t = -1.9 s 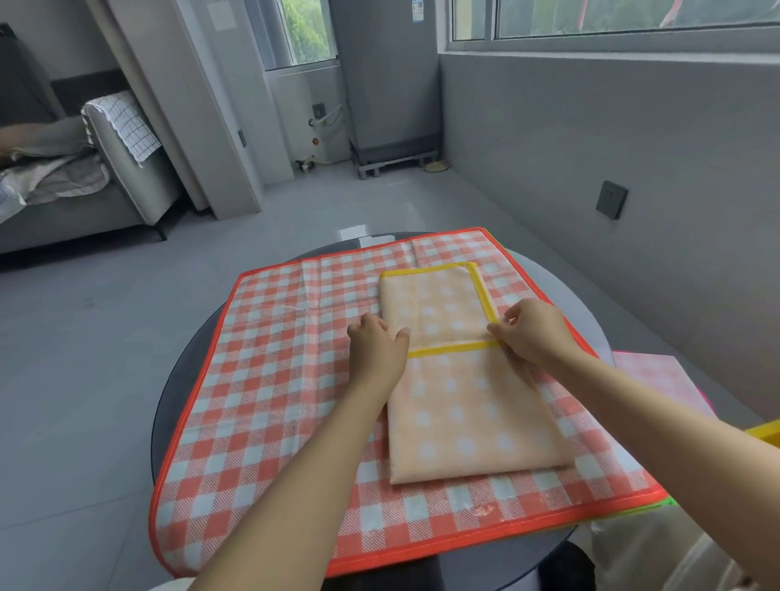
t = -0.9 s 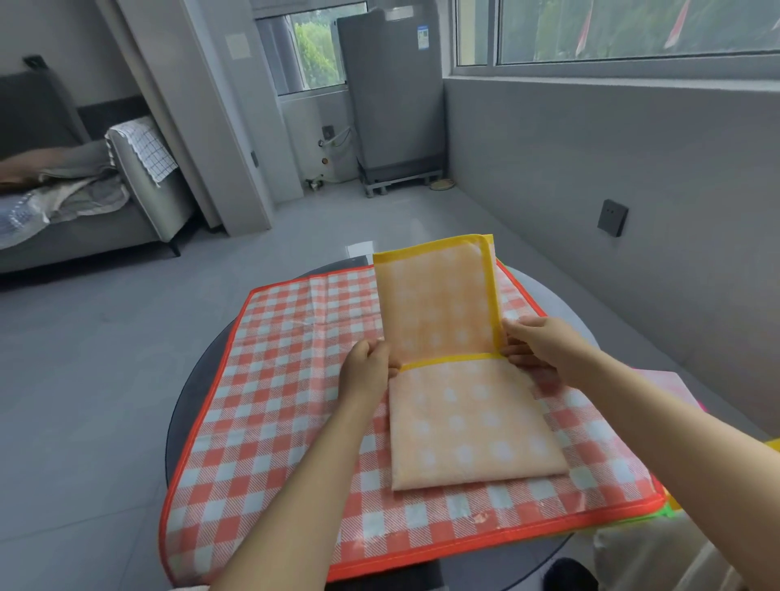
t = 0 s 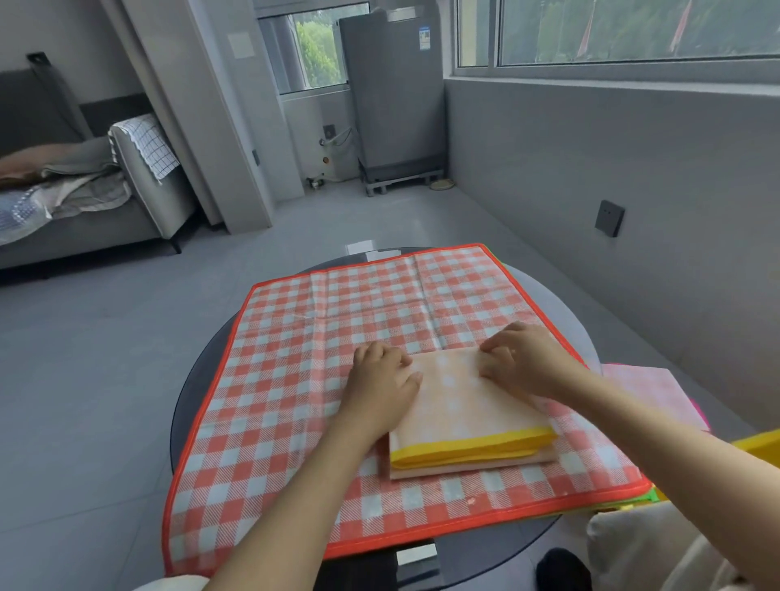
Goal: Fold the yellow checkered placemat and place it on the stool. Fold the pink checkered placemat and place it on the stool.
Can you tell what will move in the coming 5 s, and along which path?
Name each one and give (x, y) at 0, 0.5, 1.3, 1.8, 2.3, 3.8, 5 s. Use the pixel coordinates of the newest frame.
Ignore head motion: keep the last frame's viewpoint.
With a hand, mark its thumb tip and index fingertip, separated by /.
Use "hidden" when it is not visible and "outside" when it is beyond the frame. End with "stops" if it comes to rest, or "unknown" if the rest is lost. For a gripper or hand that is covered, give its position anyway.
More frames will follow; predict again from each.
yellow checkered placemat: (463, 412) (455, 415) (456, 406) (549, 328) (739, 321) (632, 398) (662, 396)
left hand: (418, 363)/(408, 353) (442, 387)/(423, 347) (415, 387)/(383, 355) (491, 306)/(461, 273) (681, 303)/(643, 274) (594, 389)/(567, 372) (684, 308)/(669, 297)
right hand: (482, 353)/(480, 343) (465, 381)/(470, 343) (490, 379)/(513, 346) (590, 308)/(609, 259) outside (671, 403)/(664, 387) (750, 335)/(730, 315)

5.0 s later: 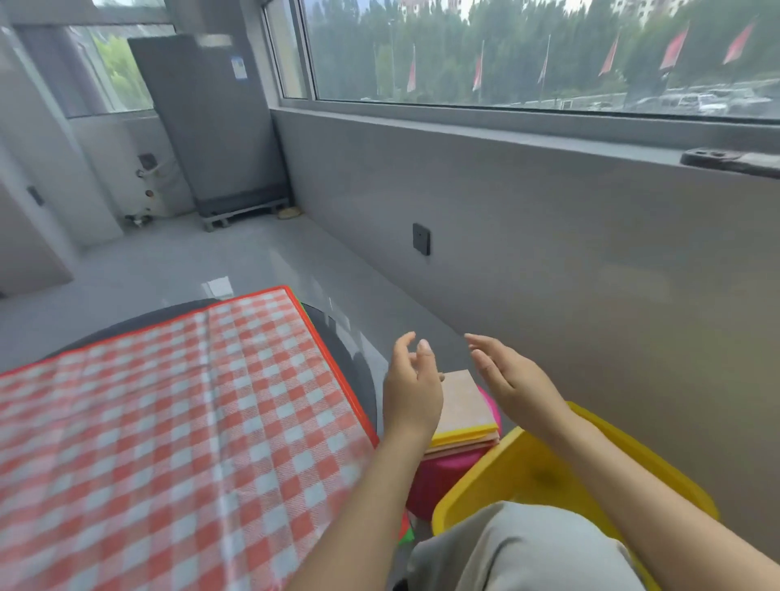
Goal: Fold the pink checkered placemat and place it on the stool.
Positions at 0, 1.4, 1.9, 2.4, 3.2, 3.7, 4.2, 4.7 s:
pink checkered placemat with red trim: (158, 439) (158, 439) (205, 436) (201, 440) (229, 448) (229, 451) (237, 445) (229, 446)
left hand: (419, 338)/(417, 326) outside outside outside (65, 466)/(75, 465) (125, 516)/(115, 462) stops
right hand: (472, 351)/(464, 332) outside outside (59, 558)/(82, 559) (159, 429)/(172, 426) (155, 432)/(173, 422) (168, 477)/(181, 427) (252, 423)/(267, 383)

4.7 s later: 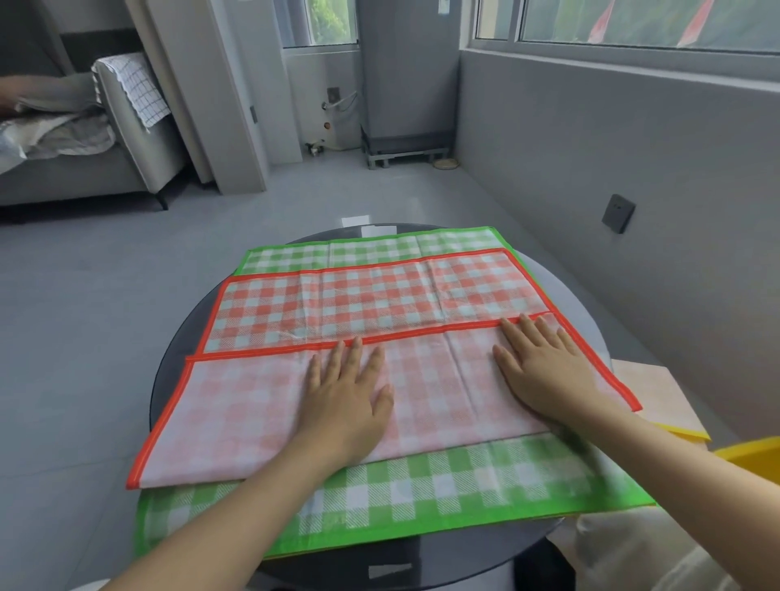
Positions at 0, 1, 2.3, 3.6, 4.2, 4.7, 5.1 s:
pink checkered placemat with red trim: (396, 359) (370, 353) (388, 357) (389, 387) (387, 392) (397, 392) (404, 394)
left hand: (389, 379)/(377, 336) (279, 386)/(271, 345) (328, 254)/(326, 261) (327, 438)/(323, 449) (337, 477)/(326, 461) (384, 377)/(379, 380) (412, 361)/(400, 321)
right hand: (493, 342)/(499, 311) (397, 356)/(391, 322) (422, 247)/(425, 249) (482, 408)/(494, 409) (484, 444)/(489, 424) (481, 444)/(490, 426) (476, 431)/(483, 416)

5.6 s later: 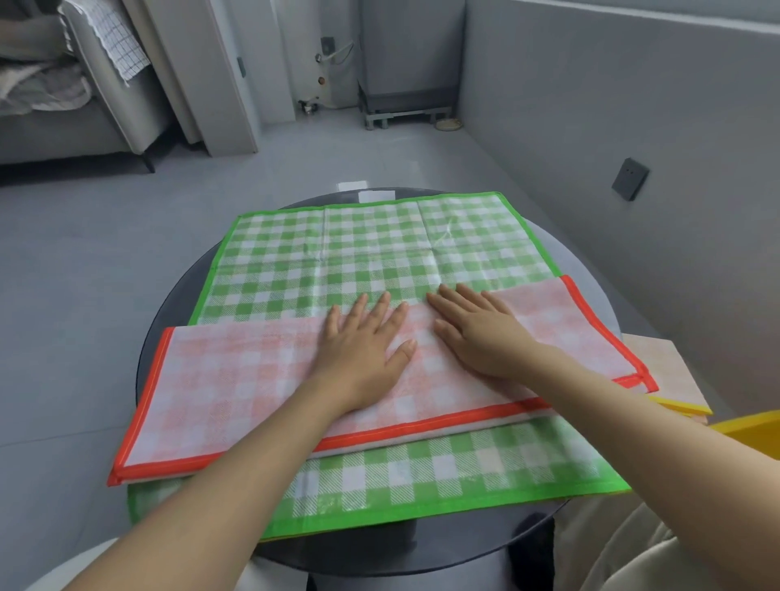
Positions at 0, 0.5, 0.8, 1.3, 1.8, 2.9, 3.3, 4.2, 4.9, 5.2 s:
pink checkered placemat with red trim: (390, 372) (389, 378) (390, 376) (373, 370) (380, 368) (378, 370) (395, 366) (475, 354) (463, 358) (476, 351)
left hand: (412, 338)/(405, 295) (413, 338)/(405, 295) (405, 333)/(404, 295) (319, 344)/(318, 303) (249, 355)/(244, 315) (185, 321)/(187, 325) (224, 234)/(231, 256) (443, 306)/(418, 301) (425, 319)/(419, 314) (433, 337)/(410, 334)
right hand: (433, 317)/(427, 287) (497, 313)/(509, 276) (453, 306)/(453, 272) (391, 323)/(391, 287) (387, 322)/(386, 289) (301, 439)/(303, 324) (303, 436)/(306, 331) (435, 383)/(448, 341) (465, 370)/(476, 330) (505, 325)/(499, 309)

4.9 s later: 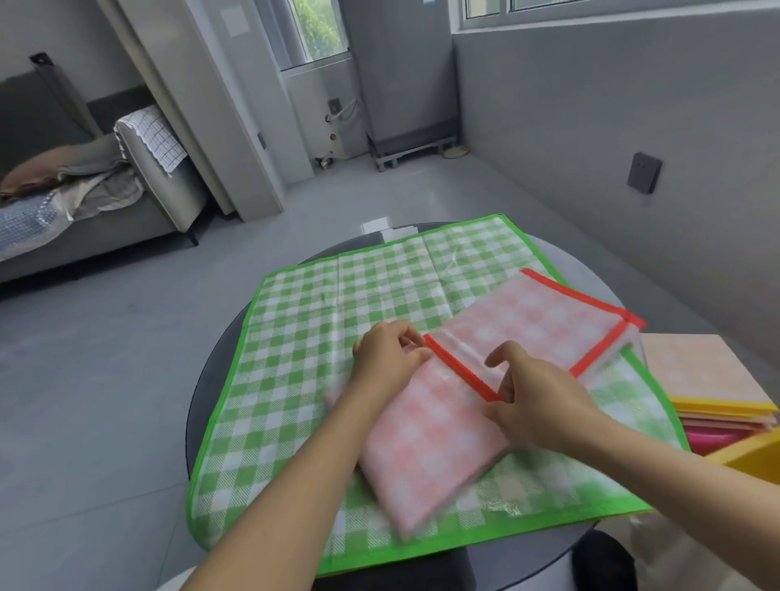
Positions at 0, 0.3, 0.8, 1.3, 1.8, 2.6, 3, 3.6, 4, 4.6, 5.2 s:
pink checkered placemat with red trim: (475, 384) (488, 375) (491, 374) (483, 372) (485, 372) (489, 370) (492, 366) (493, 357) (517, 406) stops
left hand: (435, 349)/(428, 345) (444, 366)/(422, 366) (482, 394)/(454, 345) (477, 394)/(457, 346) (453, 373)/(433, 342) (435, 332)/(404, 328) (434, 330)/(416, 338) (399, 324)/(418, 345) (428, 346)/(433, 353) (441, 352)/(429, 333) (501, 385)/(485, 340)
right hand: (476, 396)/(483, 355) (515, 346)/(506, 330) (507, 339)/(501, 337) (502, 394)/(491, 342) (516, 358)/(523, 335) (518, 320)/(541, 314) (521, 316)/(541, 325) (564, 283)/(544, 323) (546, 302)/(539, 330) (526, 340)/(527, 322) (525, 355)/(531, 341)

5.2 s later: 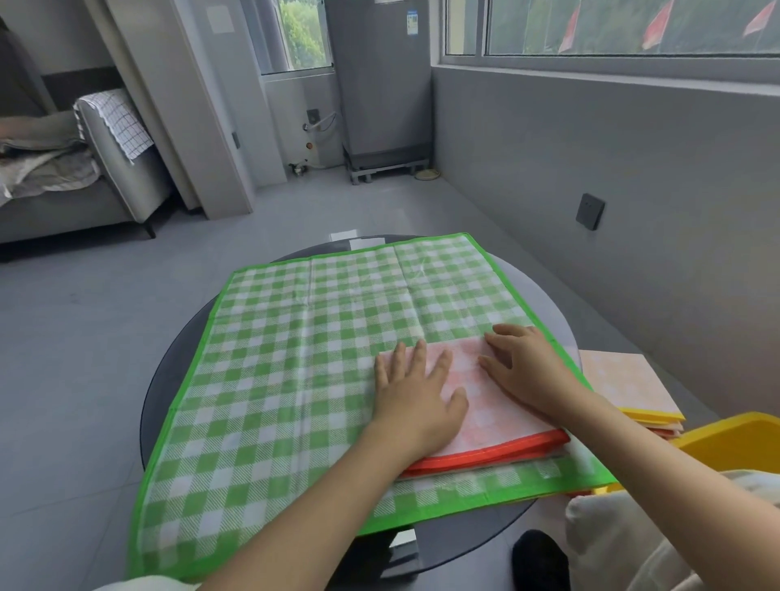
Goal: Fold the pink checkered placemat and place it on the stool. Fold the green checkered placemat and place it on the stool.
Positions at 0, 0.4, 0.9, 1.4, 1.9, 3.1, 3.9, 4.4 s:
pink checkered placemat with red trim: (473, 405) (464, 407) (456, 404) (465, 399) (630, 296) (612, 386) (606, 392) (646, 383)
left hand: (459, 382)/(447, 341) (457, 393)/(445, 346) (419, 383)/(365, 354) (424, 369)/(387, 340) (567, 264)/(520, 226) (593, 382)/(562, 357) (589, 389)/(556, 362) (630, 346)/(600, 332)
right hand: (481, 357)/(487, 345) (471, 370)/(478, 331) (491, 367)/(513, 346) (510, 367)/(513, 336) (673, 276)/(678, 239) (634, 388)/(648, 359) (625, 391)/(642, 369) (669, 352)/(672, 334)

